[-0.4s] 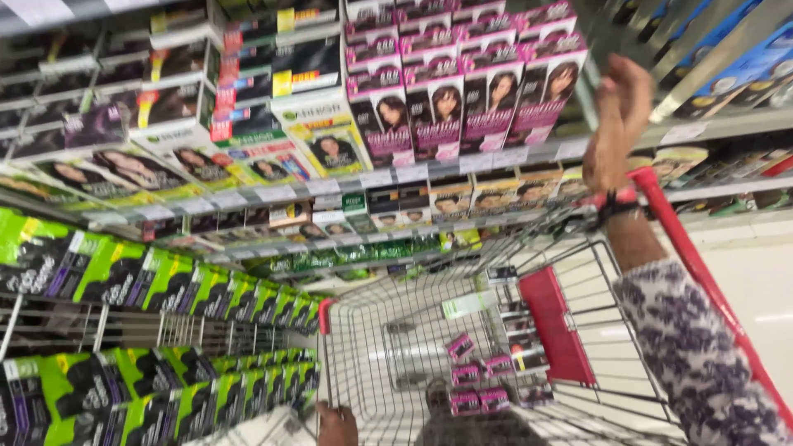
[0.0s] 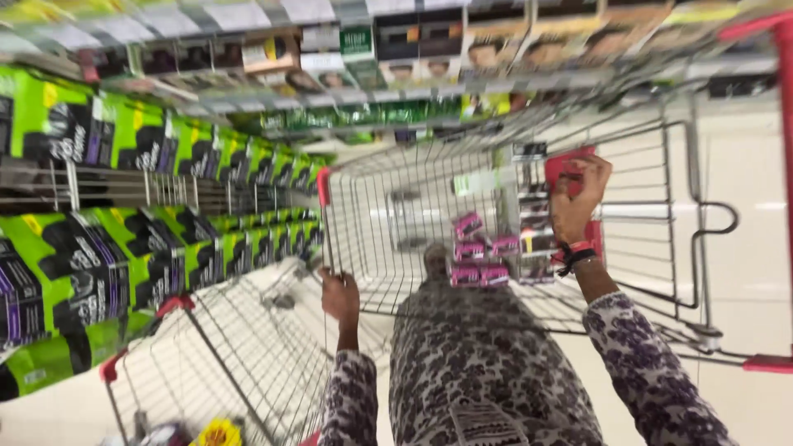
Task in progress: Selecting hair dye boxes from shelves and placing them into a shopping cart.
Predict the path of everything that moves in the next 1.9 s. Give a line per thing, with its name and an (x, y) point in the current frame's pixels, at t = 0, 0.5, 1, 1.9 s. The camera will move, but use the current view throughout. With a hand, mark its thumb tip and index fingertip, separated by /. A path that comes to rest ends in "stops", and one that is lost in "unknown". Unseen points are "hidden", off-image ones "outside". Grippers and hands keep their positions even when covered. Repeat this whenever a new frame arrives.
pink and black L'Oreal Casting hair dye box: (468, 225) (468, 225) (468, 228) (504, 194)
right hand: (568, 178)/(571, 162) (493, 225)/(481, 201) (481, 234)/(470, 213) (518, 174)/(512, 171)

